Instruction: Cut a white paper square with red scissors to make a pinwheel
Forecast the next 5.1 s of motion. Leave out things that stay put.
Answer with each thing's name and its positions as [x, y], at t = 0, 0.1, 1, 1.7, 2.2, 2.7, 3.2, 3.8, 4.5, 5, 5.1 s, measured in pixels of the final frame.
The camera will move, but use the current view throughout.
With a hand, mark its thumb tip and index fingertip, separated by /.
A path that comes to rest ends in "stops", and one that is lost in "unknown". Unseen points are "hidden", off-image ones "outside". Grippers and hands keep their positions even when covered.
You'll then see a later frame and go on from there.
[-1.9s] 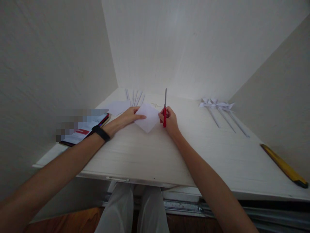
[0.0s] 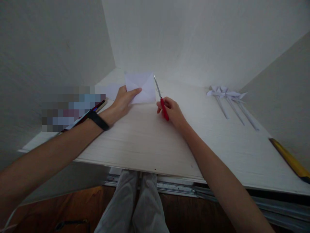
creased white paper square: [141, 88] [140, 87] [145, 88] [142, 89] [144, 91] [145, 91] [147, 92] [152, 95] [150, 105] [149, 101] [150, 102]
red-handled scissors: [162, 101] [165, 100] [170, 101] [169, 100] [176, 95] [169, 98] [170, 97] [175, 95] [175, 95] [172, 97] [172, 97]
left hand: [143, 90]/[142, 86] [141, 87]/[140, 85] [146, 87]/[144, 88] [143, 88]/[140, 90] [144, 90]/[142, 92] [145, 92]/[143, 92] [146, 87]/[146, 94] [151, 91]/[150, 95] [153, 104]/[152, 103] [151, 99]/[150, 97] [151, 100]/[150, 99]
right hand: [156, 102]/[161, 107] [159, 99]/[162, 107] [165, 101]/[171, 107] [164, 100]/[170, 106] [177, 88]/[166, 103] [167, 93]/[161, 108] [162, 98]/[163, 105] [163, 102]/[167, 100] [164, 97]/[167, 99] [163, 102]/[166, 104] [162, 103]/[166, 103]

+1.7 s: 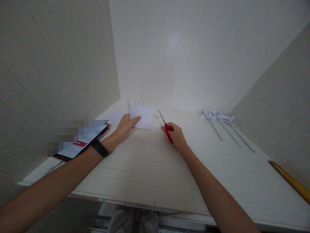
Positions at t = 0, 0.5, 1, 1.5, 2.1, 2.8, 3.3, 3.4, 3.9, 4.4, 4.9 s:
creased white paper square: [142, 117] [143, 119] [144, 119] [146, 120] [150, 123] [149, 131] [148, 128] [149, 128] [157, 122] [146, 121] [143, 119]
red-handled scissors: [166, 126] [170, 123] [165, 126] [166, 125] [170, 122] [170, 122] [168, 124] [168, 124] [175, 122] [165, 125] [167, 125]
left hand: [143, 117]/[140, 118] [144, 118]/[142, 120] [145, 120]/[143, 119] [146, 116]/[146, 121] [150, 120]/[149, 122] [151, 130]/[151, 129] [149, 126]/[149, 124] [150, 127]/[149, 125] [151, 124]/[151, 120] [149, 122]/[148, 120] [145, 118]/[143, 117]
right hand: [161, 127]/[167, 131] [170, 118]/[163, 129] [163, 121]/[159, 133] [159, 125]/[160, 130] [160, 129]/[164, 127] [161, 125]/[164, 125] [160, 129]/[163, 130] [159, 129]/[163, 129] [165, 125]/[169, 127] [157, 127]/[160, 132] [165, 121]/[163, 134]

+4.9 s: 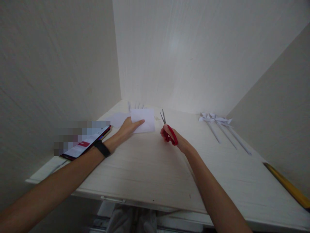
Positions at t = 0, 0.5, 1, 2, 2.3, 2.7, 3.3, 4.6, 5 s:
red-handled scissors: [167, 127] [165, 133] [163, 136] stops
right hand: [165, 124]/[162, 136] [164, 130]/[165, 144] [161, 135]/[165, 150] [161, 136]/[165, 152] [162, 137]/[164, 152] [161, 137]/[164, 152] [161, 136]/[166, 151] [159, 136]/[169, 149] [159, 137]/[169, 149]

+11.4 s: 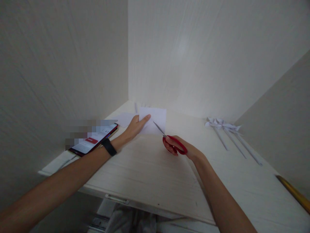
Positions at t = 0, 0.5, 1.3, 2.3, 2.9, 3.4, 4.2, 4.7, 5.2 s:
creased white paper square: [152, 120] [152, 120] [152, 120] [152, 120] [153, 120] [153, 120] [152, 120] [153, 119] [147, 115]
left hand: [151, 115]/[151, 119] [152, 115]/[152, 119] [151, 115]/[151, 119] [151, 115]/[151, 118] [151, 114]/[151, 118] [151, 114]/[151, 119] [151, 114]/[151, 119] [150, 115]/[146, 122] [143, 114]/[143, 118]

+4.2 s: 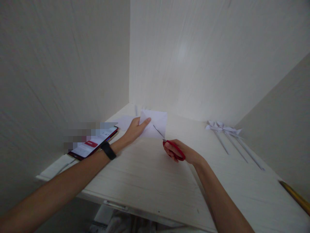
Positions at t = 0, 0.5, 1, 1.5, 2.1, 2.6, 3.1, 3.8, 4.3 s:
creased white paper square: [153, 124] [153, 123] [147, 119] [147, 116] [151, 112] [154, 115] stops
red-handled scissors: [166, 141] [167, 141] [170, 139] [171, 137] [166, 142] stops
left hand: [151, 118]/[151, 122] [150, 118]/[146, 125] [143, 117]/[143, 121] [150, 124]/[147, 123] [154, 122]/[150, 131] [157, 126]/[152, 134] [158, 125]/[151, 135] [158, 125]/[150, 135] [158, 125]/[152, 133]
right hand: [162, 143]/[171, 154] [163, 143]/[173, 153] [164, 139]/[174, 150] [169, 137]/[172, 148] [164, 139]/[166, 154] [165, 136]/[164, 154] stops

